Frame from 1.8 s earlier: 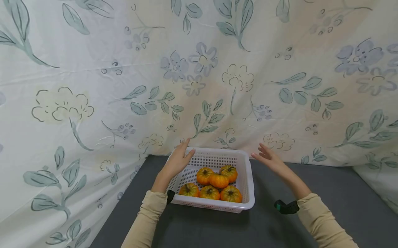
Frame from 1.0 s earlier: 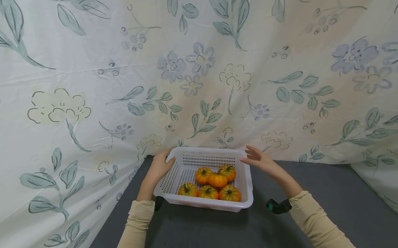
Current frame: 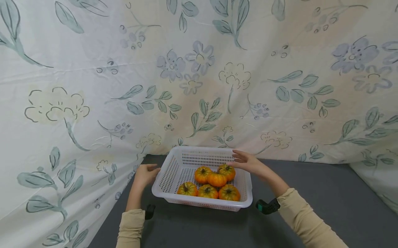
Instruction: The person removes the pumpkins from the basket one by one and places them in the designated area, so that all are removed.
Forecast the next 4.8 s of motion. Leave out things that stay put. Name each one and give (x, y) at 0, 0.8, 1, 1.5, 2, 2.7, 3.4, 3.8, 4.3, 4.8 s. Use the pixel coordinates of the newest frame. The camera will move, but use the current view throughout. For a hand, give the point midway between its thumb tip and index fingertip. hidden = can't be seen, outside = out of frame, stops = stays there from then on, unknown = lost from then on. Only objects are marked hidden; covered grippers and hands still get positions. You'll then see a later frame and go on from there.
right hand: (232, 156) (224, 159) (222, 161) (218, 168) (217, 172) (217, 172) (219, 174) stops

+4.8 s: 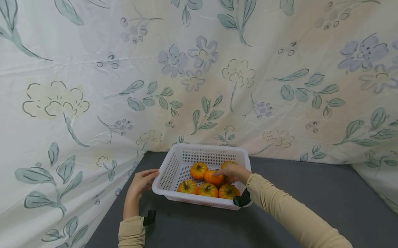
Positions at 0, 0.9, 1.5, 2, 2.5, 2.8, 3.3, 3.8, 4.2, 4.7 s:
small orange pumpkin: (214, 177) (214, 176) (214, 172) (215, 168) (217, 164) (220, 161) (226, 156) (235, 153) (243, 152) (251, 152)
right hand: (219, 175) (219, 173) (219, 170) (219, 168) (222, 163) (225, 161) (232, 155) (241, 152) (250, 152) (258, 152)

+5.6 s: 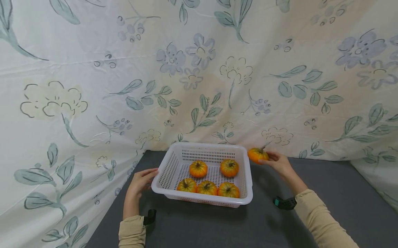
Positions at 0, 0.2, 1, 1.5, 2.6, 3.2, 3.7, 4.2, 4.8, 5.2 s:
small orange pumpkin: (257, 156) (259, 159) (262, 167) (263, 169) stops
right hand: (265, 156) (265, 158) (269, 168) (270, 170) (266, 156) (255, 146) (246, 144) (239, 146) (232, 153) (229, 157)

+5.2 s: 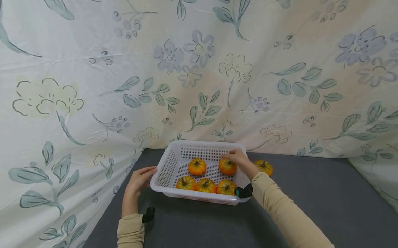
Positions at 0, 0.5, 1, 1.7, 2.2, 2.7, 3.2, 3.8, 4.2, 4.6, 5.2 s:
small orange pumpkin: (228, 166) (226, 167) (225, 172) (223, 173) (222, 173) (221, 172) (220, 168) (221, 163) (223, 160) (227, 157) (238, 152)
right hand: (227, 155) (226, 159) (223, 166) (223, 171) (222, 173) (221, 171) (222, 166) (223, 160) (226, 157) (230, 155) (242, 149)

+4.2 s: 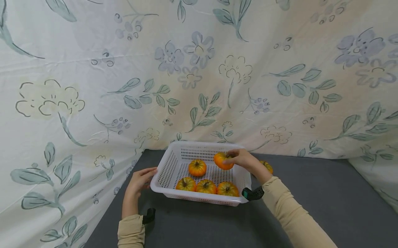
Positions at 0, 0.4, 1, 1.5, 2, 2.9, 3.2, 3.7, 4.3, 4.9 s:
small orange pumpkin: (224, 161) (228, 158) (239, 153) (249, 151) (261, 152) (278, 163) (281, 167) (282, 171) stops
right hand: (226, 158) (231, 155) (242, 150) (253, 148) (266, 149) (284, 159) (287, 164) (288, 168) (288, 169) (289, 161)

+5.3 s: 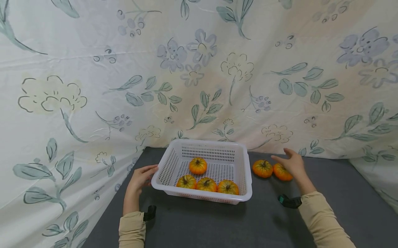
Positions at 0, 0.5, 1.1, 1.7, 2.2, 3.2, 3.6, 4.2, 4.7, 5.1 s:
right hand: (282, 153) (268, 147) (252, 148) (236, 154) (226, 164) (224, 182) (223, 185) stops

